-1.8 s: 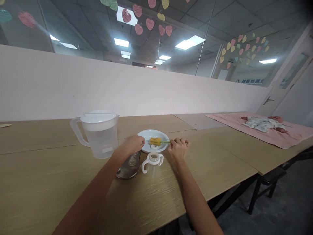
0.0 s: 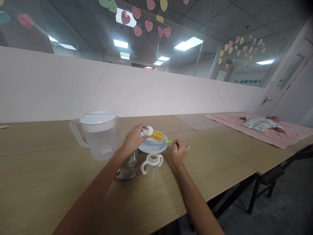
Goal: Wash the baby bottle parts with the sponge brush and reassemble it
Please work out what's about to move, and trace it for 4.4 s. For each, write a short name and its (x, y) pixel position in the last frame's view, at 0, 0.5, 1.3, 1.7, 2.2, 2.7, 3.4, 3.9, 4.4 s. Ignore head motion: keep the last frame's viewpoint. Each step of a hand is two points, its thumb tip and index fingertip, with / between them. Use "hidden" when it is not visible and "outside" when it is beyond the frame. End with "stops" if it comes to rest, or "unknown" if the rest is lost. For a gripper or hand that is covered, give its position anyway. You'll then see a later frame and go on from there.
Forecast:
white bottle collar ring: (148, 131) (150, 133) (148, 133) (154, 138) (155, 135) (147, 131) (147, 136) (156, 138) (137, 143)
left hand: (149, 135)/(148, 130) (152, 138)/(153, 128) (149, 137)/(152, 128) (153, 142)/(157, 134) (155, 139)/(154, 131) (147, 136)/(146, 128) (146, 140)/(149, 133) (155, 144)/(157, 135) (137, 149)/(133, 145)

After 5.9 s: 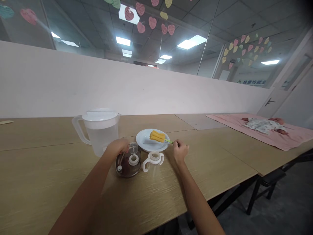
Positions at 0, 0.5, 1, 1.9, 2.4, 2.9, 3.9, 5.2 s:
yellow sponge brush with green handle: (165, 139) (165, 138) (165, 134) (166, 133) (163, 134) (178, 131) hidden (173, 146)
clear nipple with weighted straw: (121, 160) (124, 153) (139, 136) (148, 128) (146, 123) (141, 118) (153, 129) (154, 134)
thin wire straw brush: (153, 143) (153, 143) (153, 143) (153, 143) (153, 143) (153, 143) (153, 143) (171, 138)
left hand: (126, 154)/(127, 155) (127, 151)/(128, 150) (140, 134)/(142, 132) (149, 129)/(151, 131) (148, 124)/(149, 123) (141, 118)/(141, 118) (153, 132)/(154, 129) (151, 133)/(154, 134)
right hand: (176, 143)/(173, 146) (177, 143)/(174, 146) (176, 141)/(172, 142) (176, 142)/(173, 141) (174, 142)/(171, 141) (183, 142)/(181, 138) (171, 139)/(169, 144) (182, 136)/(184, 140)

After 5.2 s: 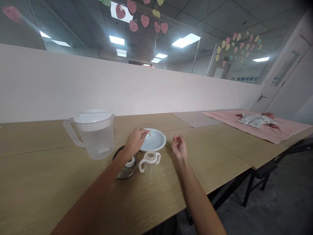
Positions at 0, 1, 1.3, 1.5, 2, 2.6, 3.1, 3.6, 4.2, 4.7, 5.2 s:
clear nipple with weighted straw: (148, 134) (148, 134) (148, 134) (148, 134) (151, 134) (150, 134) (151, 135) (153, 136) (151, 136) (152, 136) (155, 141)
thin wire straw brush: (166, 138) (159, 135) (159, 135) (159, 135) (159, 134) (155, 135) (153, 136) (153, 137) (158, 138) (153, 139) (154, 143)
left hand: (146, 133)/(150, 134) (147, 134)/(150, 134) (147, 135)/(150, 135) (148, 135)/(150, 135) (150, 135)/(152, 134) (150, 135)/(153, 133) (151, 136)/(153, 136) (152, 138)/(156, 137) (149, 137)/(152, 137) (150, 138)/(155, 138) (153, 140)/(157, 141)
right hand: (178, 134)/(180, 138) (171, 135)/(171, 133) (172, 135)/(171, 133) (172, 135)/(171, 133) (169, 135)/(168, 133) (167, 136)/(166, 134) (164, 137)/(163, 135) (163, 138)/(161, 136) (164, 137)/(163, 138) (160, 140)/(159, 140) (159, 141)/(158, 143)

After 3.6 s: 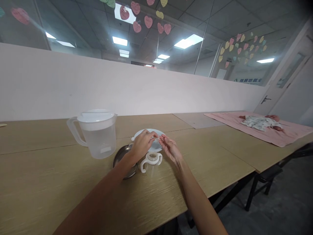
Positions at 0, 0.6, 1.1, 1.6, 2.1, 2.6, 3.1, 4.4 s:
clear nipple with weighted straw: (155, 136) (153, 136) (154, 136) (157, 141) (154, 135) (151, 132) (151, 134) (148, 143)
thin wire straw brush: (157, 137) (160, 138) (158, 140) (159, 143) (163, 138) (169, 141) (162, 143) (160, 140)
left hand: (154, 138)/(157, 138) (151, 137)/(154, 137) (152, 138)/(157, 138) (155, 140)/(159, 141) (152, 136)/(154, 137) (148, 132)/(151, 134) (151, 135)/(152, 135) (147, 143)/(149, 144)
right hand: (165, 139)/(163, 137) (166, 138)/(165, 139) (162, 140)/(161, 141) (161, 142)/(160, 144) (170, 137)/(170, 139) (179, 137)/(180, 139) (171, 138)/(172, 141) (171, 137)/(171, 141)

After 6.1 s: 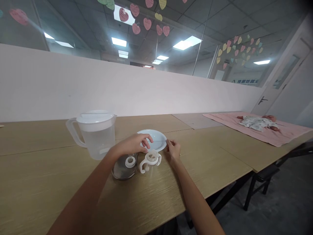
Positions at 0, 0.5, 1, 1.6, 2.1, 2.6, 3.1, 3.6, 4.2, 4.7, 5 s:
white bottle collar ring: (130, 162) (130, 162) (141, 134) (167, 142) (167, 142) (164, 149) (154, 153) stops
clear nipple with weighted straw: (151, 157) (151, 157) (151, 157) hidden hidden (154, 156) (156, 150) hidden hidden (153, 148) (153, 148)
left hand: (147, 151)/(151, 146) (133, 160)/(132, 156) (138, 133)/(140, 135) (167, 151)/(169, 153) (165, 154)/(166, 159) (156, 164)/(157, 150) (153, 164)/(159, 141) (156, 155)/(160, 141) (157, 155)/(159, 137) (151, 157)/(160, 137) (158, 155)/(159, 142)
right hand: (167, 139)/(167, 142) (166, 140)/(166, 142) (176, 137)/(174, 138) (169, 148)/(169, 140) unknown

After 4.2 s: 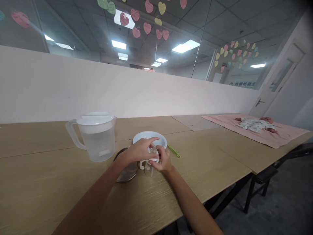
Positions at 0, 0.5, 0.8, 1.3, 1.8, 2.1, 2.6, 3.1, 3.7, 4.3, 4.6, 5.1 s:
left hand: (157, 157)/(159, 139) (152, 159)/(160, 139) (158, 157)/(159, 144) (154, 159)/(160, 139) (153, 158)/(160, 141) (155, 157)/(158, 140) (153, 157)/(161, 142) (157, 156)/(160, 143) (155, 155)/(157, 142) (153, 156)/(157, 133) (152, 156)/(157, 137) (137, 152)/(140, 144)

